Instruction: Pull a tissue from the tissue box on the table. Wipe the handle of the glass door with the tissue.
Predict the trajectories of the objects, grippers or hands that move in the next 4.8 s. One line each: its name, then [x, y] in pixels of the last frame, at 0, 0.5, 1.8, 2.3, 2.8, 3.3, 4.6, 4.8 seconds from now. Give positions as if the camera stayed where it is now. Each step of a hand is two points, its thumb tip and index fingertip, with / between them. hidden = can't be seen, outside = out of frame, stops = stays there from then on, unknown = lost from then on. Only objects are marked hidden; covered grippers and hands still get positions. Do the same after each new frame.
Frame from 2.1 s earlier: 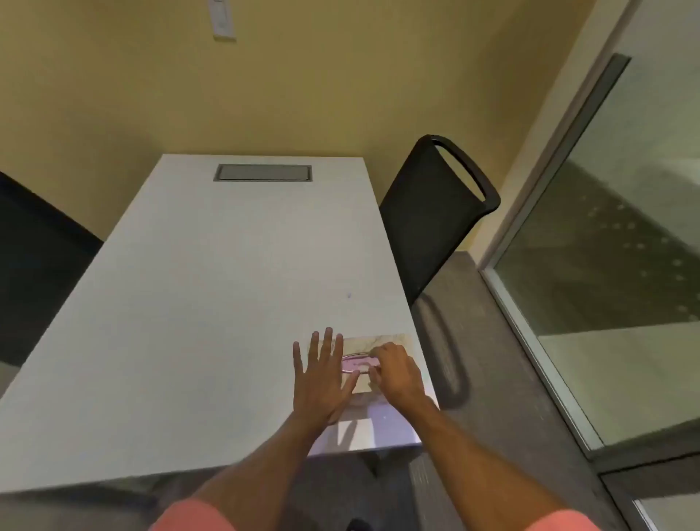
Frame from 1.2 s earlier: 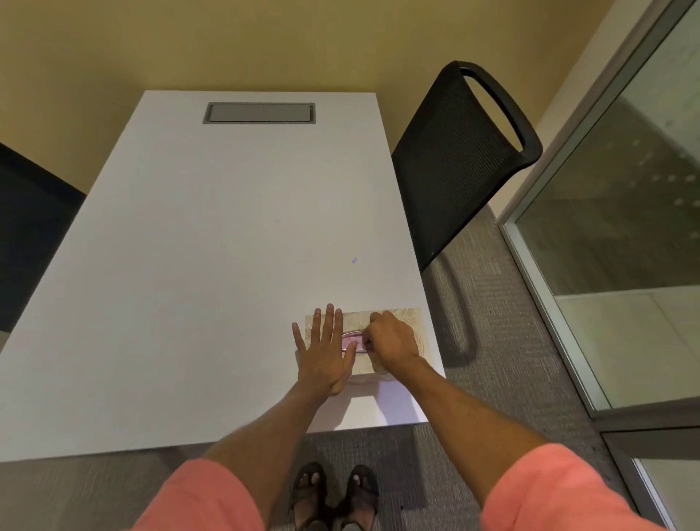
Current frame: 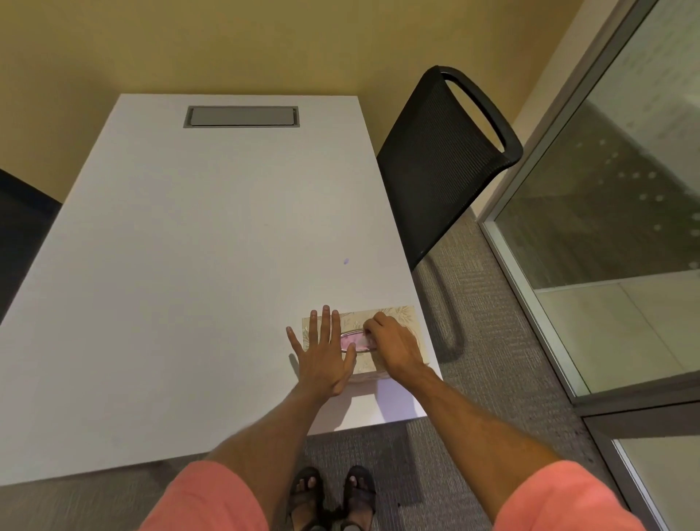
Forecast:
white paper tissue: hidden [372, 336] [533, 338] outside outside outside outside outside
left hand: [352, 341]/[331, 309] [352, 341]/[332, 309] [555, 337]/[557, 340] outside outside outside outside outside
right hand: [371, 332]/[367, 337] [373, 323]/[375, 335] [558, 342]/[558, 337] outside outside outside outside outside

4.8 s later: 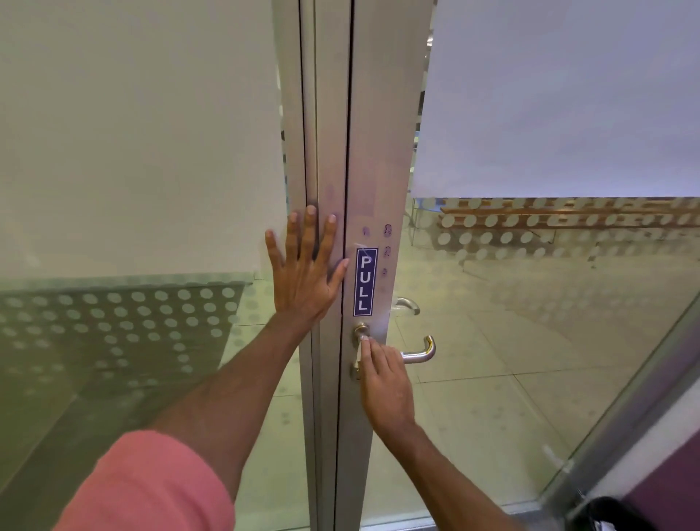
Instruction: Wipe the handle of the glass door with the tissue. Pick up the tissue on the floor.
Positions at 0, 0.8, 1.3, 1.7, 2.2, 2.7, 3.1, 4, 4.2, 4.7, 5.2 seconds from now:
white paper tissue: [377, 361] [384, 358] [420, 350] [419, 353] [400, 353] outside outside outside outside outside outside
left hand: [347, 256]/[324, 213] [346, 256]/[324, 214] [346, 256]/[324, 214] [346, 255]/[325, 213] [346, 255]/[325, 213] [346, 258]/[327, 213] [352, 296]/[331, 255] outside outside outside outside
right hand: [365, 399]/[368, 352] [409, 388]/[389, 347] [445, 363]/[416, 339] [440, 364]/[416, 344] [402, 388]/[388, 350] [406, 419]/[389, 390] [380, 416]/[373, 396] outside outside outside outside

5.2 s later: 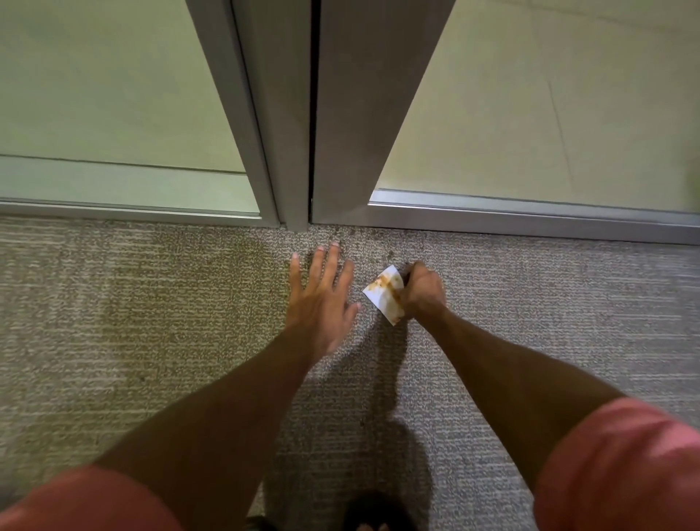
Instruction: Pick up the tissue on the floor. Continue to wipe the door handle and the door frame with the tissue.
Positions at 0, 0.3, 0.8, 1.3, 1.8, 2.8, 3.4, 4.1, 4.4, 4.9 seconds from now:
white paper tissue: [387, 293] [407, 273] hidden hidden hidden hidden hidden hidden hidden hidden
left hand: [359, 296]/[345, 251] [364, 289]/[345, 236] unknown

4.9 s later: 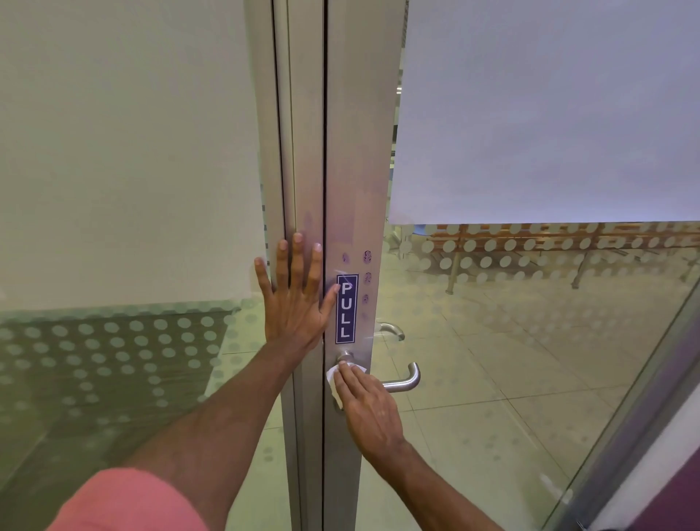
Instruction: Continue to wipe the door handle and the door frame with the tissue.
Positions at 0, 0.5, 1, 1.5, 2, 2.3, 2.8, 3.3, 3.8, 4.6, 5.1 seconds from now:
white paper tissue: [341, 379] [354, 390] [397, 379] [400, 377] [406, 375] [376, 384] [352, 380] [357, 379] [383, 381] [426, 350] [353, 383]
right hand: [344, 449]/[338, 389] [346, 417]/[351, 381] [403, 393]/[387, 381] [409, 375]/[396, 364] [415, 383]/[409, 371] [377, 397]/[374, 382] [343, 392]/[348, 375] [340, 390]/[347, 377] [377, 400]/[380, 380] [431, 363]/[425, 347] [352, 400]/[339, 373]

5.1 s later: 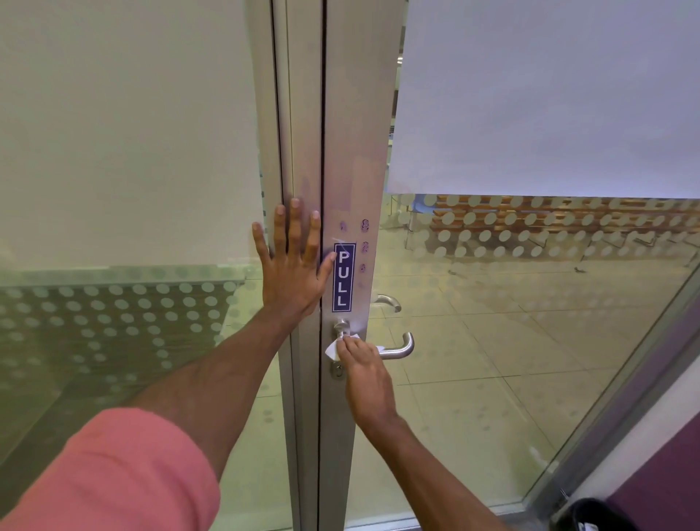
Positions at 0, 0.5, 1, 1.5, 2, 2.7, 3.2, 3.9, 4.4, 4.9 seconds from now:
white paper tissue: [348, 349] [337, 331] [332, 329] [322, 428] [345, 438] [349, 348] [391, 233] [343, 235] [339, 254] [339, 255]
left hand: [333, 251]/[308, 209] [334, 252]/[309, 210] [335, 274]/[316, 233] [317, 432]/[327, 424] [324, 419]/[337, 414] [316, 327]/[301, 305] [311, 222]/[286, 178] stops
right hand: [347, 364]/[335, 339] [338, 347]/[329, 317] [340, 345]/[334, 325] [326, 448]/[321, 419] [346, 436]/[338, 423] [349, 346]/[338, 328] [384, 251]/[388, 218] [345, 267]/[353, 225] [348, 296]/[337, 250] [342, 292]/[339, 245]

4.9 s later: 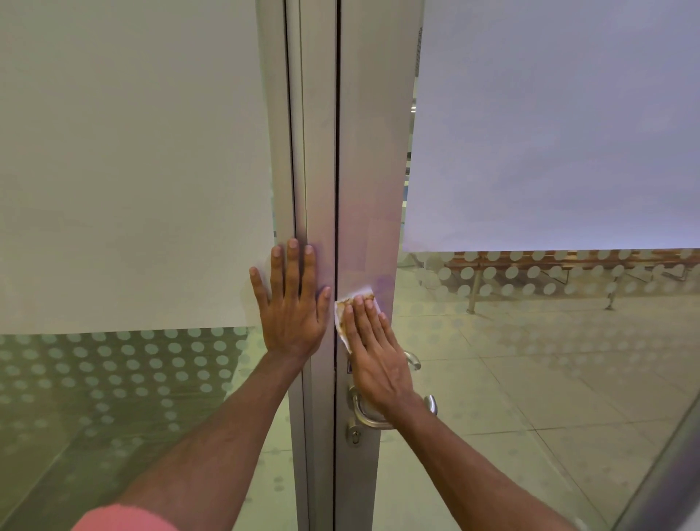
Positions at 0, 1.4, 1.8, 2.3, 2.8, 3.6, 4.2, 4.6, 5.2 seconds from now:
white paper tissue: [354, 313] [367, 288] [357, 303] [366, 307] [368, 351] [373, 341] [371, 361] [353, 301] [354, 294]
right hand: [358, 352]/[354, 304] [369, 318]/[373, 276] [364, 337]/[359, 292] [369, 329]/[370, 289] [385, 372]/[364, 346] [399, 352]/[368, 336] [399, 372]/[366, 354] [369, 330]/[345, 298] [356, 327]/[348, 287]

